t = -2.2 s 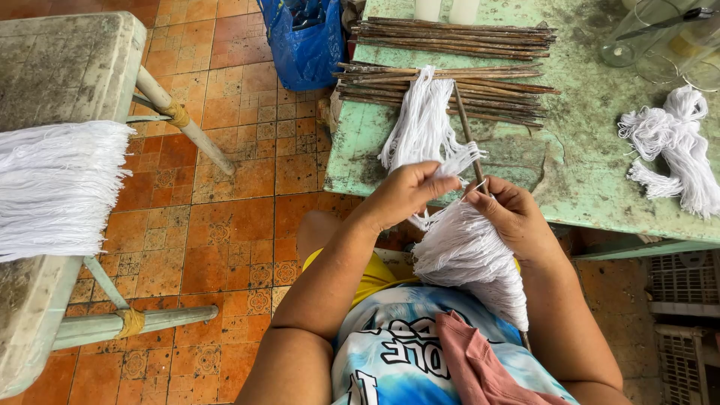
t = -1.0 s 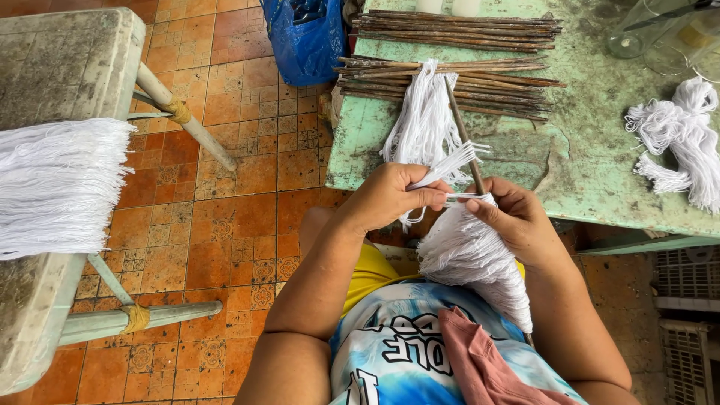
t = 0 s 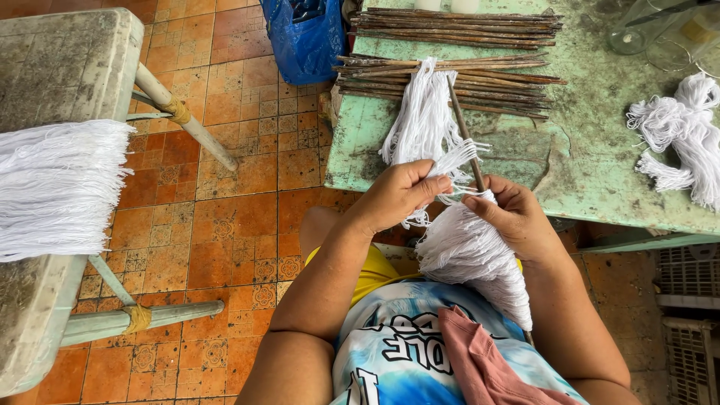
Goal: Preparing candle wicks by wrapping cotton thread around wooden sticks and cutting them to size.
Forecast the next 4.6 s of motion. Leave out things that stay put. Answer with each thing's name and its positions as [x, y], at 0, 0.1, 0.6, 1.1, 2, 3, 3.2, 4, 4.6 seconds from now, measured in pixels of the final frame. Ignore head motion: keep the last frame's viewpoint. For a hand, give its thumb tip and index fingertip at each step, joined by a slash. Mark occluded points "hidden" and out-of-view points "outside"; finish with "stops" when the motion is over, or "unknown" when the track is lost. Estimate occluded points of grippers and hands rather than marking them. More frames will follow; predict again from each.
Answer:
small bunch of white wicks: [444, 166] [445, 169] [431, 151] [436, 170] [442, 173] [438, 170] [437, 169] [441, 169] [435, 160]
left hand: [444, 178]/[437, 197] [449, 189]/[435, 200] [427, 161]/[434, 172] [444, 195]/[443, 196] [449, 190]/[445, 208] [447, 195]/[444, 198] [447, 189]/[440, 197] [446, 195]/[438, 193] [449, 172]/[447, 178]
right hand: [458, 201]/[463, 201] [460, 201]/[464, 200] [479, 196]/[473, 182] [462, 206]/[460, 193] [466, 197]/[464, 196] [464, 205]/[463, 199] [459, 202]/[460, 201] [473, 189]/[470, 197] [464, 194]/[465, 192]

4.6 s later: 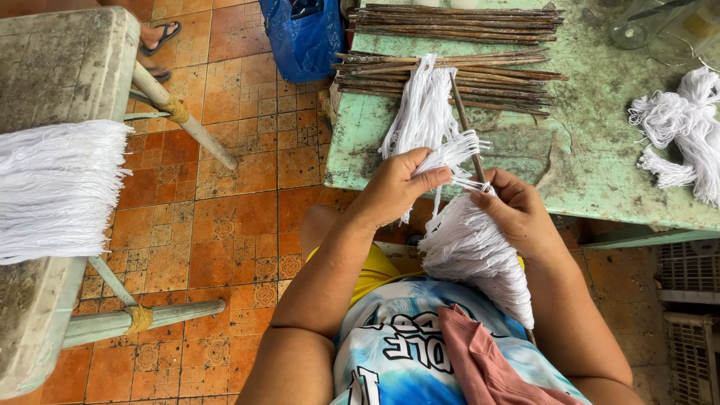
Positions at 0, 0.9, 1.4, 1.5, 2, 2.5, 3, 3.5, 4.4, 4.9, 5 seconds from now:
wooden stick loaded with white wicks: [481, 246] [477, 250] [480, 248] [478, 247] [495, 246] [494, 212] [512, 190] [512, 193] [509, 238] [514, 248] [513, 249]
thin brown wooden stick: hidden hidden hidden hidden hidden hidden hidden [448, 30] [354, 10] [364, 10] [372, 14]
small bunch of white wicks: [435, 160] [430, 149] [438, 168] [445, 176] [422, 161] [467, 140] [488, 146] [486, 148] [475, 156] [477, 162] [473, 163]
left hand: [450, 171]/[447, 177] [438, 153]/[443, 157] [438, 191]/[444, 190] [446, 201]/[445, 205] [370, 178]/[374, 183] [399, 62]/[403, 66] [431, 45]/[425, 36] [423, 32]/[423, 28] outside outside outside
right hand: [465, 193]/[466, 191] [462, 203]/[461, 204] [470, 191]/[466, 205] [459, 194]/[458, 197] [501, 174]/[482, 152] [499, 150]/[490, 113] [531, 140]/[517, 118] [526, 134]/[515, 114] [520, 150]/[471, 132] [528, 153]/[475, 137] [523, 152]/[473, 140]

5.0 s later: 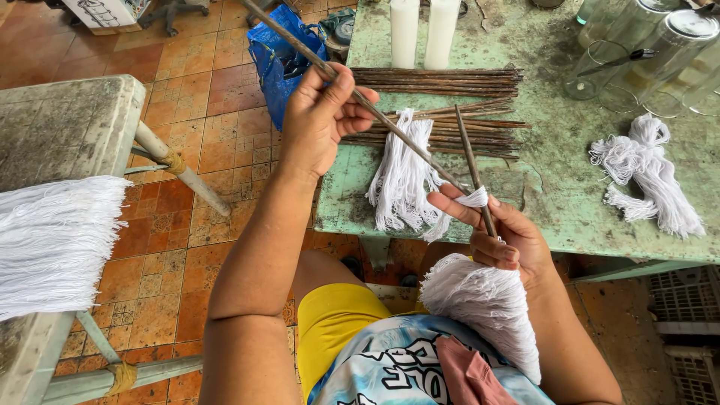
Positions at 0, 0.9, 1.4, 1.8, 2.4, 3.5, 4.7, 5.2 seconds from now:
wooden stick loaded with white wicks: [493, 290] [483, 282] [483, 287] [503, 284] [502, 254] [470, 285] [468, 294] [449, 292]
thin brown wooden stick: [351, 91] [446, 201] [339, 70] [376, 85] [420, 115] hidden hidden hidden
small bunch of white wicks: [450, 210] [461, 212] [344, 112] [365, 150] [396, 177] hidden hidden hidden
small bunch of white wicks: hidden hidden hidden hidden hidden hidden [407, 233] [416, 245]
left hand: [347, 77]/[348, 78] [402, 222]/[403, 190] [303, 104]/[311, 78] [322, 103]/[338, 94] [417, 113]/[410, 112] [443, 245]/[444, 245] [381, 245]/[393, 246] [374, 230]/[382, 210]
right hand: [492, 200]/[448, 189] [489, 191]/[455, 180] [487, 219]/[461, 194] [495, 232]/[477, 225] [499, 216]/[479, 211] [459, 229]/[450, 237] [441, 265]/[440, 257] [416, 245]/[410, 253]

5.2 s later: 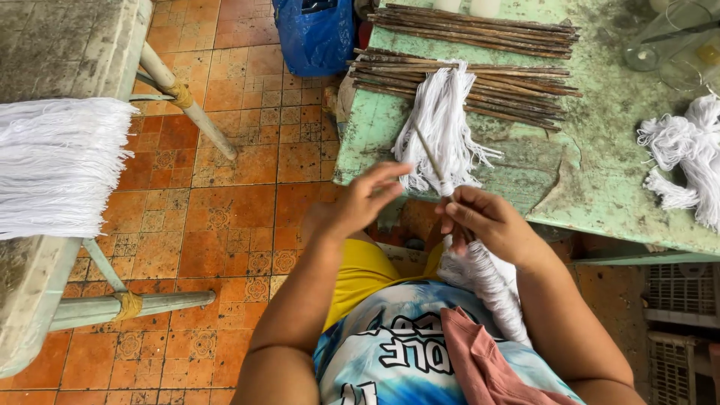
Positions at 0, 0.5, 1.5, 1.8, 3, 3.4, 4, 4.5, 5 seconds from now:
wooden stick loaded with white wicks: [479, 261] [498, 264] stops
small bunch of white wicks: [450, 208] [459, 205] [469, 203] [471, 205] [460, 214] [476, 213] [479, 213] [477, 211] [473, 215]
left hand: [405, 187]/[415, 167] [449, 204]/[453, 208] [461, 200]/[459, 189] [461, 201]/[457, 194] [418, 147]/[424, 152] [443, 184]/[447, 175] [459, 192]/[461, 195] [466, 204]/[464, 193] [450, 173]/[452, 175]
right hand: [450, 208]/[442, 216] [486, 186]/[481, 197] [478, 198]/[476, 195] [478, 192]/[474, 196] [462, 201]/[458, 216] [476, 190]/[471, 189] [479, 192]/[476, 189] [478, 189]/[477, 191] [469, 195]/[470, 198]

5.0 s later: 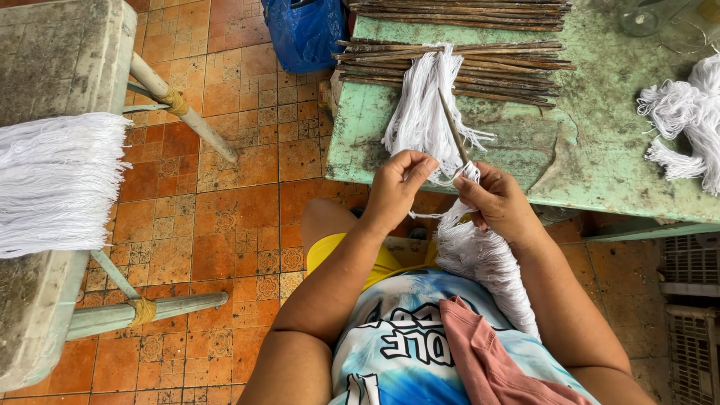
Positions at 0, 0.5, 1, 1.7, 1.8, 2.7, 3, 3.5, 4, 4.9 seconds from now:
small bunch of white wicks: [461, 201] [459, 203] [467, 201] [472, 200] [472, 200] [448, 210] [454, 210] [446, 201] [437, 197] [448, 196]
left hand: [434, 161]/[437, 162] [431, 150]/[431, 152] [407, 134]/[423, 141] [376, 167]/[375, 160] [359, 171]/[359, 165] [411, 148]/[430, 158] [432, 166]/[432, 180] [449, 204]/[447, 196] [430, 186]/[432, 184] [414, 139]/[419, 148]
right hand: [457, 182]/[458, 185] [452, 185]/[454, 188] [464, 181]/[465, 185] [472, 177]/[472, 181] [469, 178]/[470, 181] [439, 195]/[441, 198] [451, 191]/[447, 189] [464, 187]/[447, 185] [455, 190]/[457, 190] [454, 190]/[457, 194]

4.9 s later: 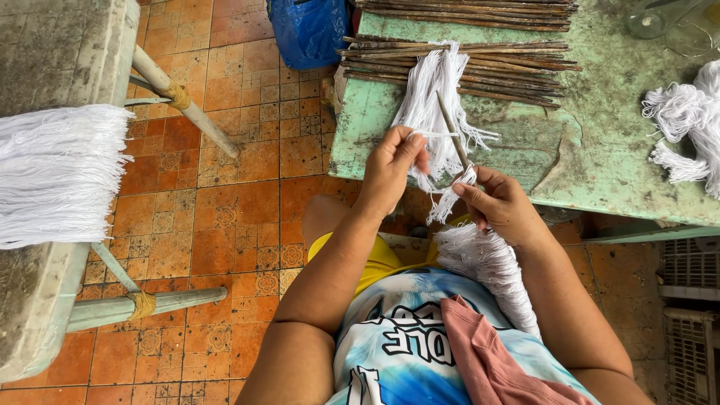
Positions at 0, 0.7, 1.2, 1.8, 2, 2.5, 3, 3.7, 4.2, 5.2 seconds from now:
left hand: [421, 135]/[425, 144] [451, 185]/[449, 179] [444, 162]/[446, 166] [431, 141]/[434, 152] [434, 156]/[440, 166] [440, 169]/[439, 170] [448, 181]/[442, 181] [451, 197]/[448, 189] [454, 201]/[446, 192] [453, 188]/[447, 184]

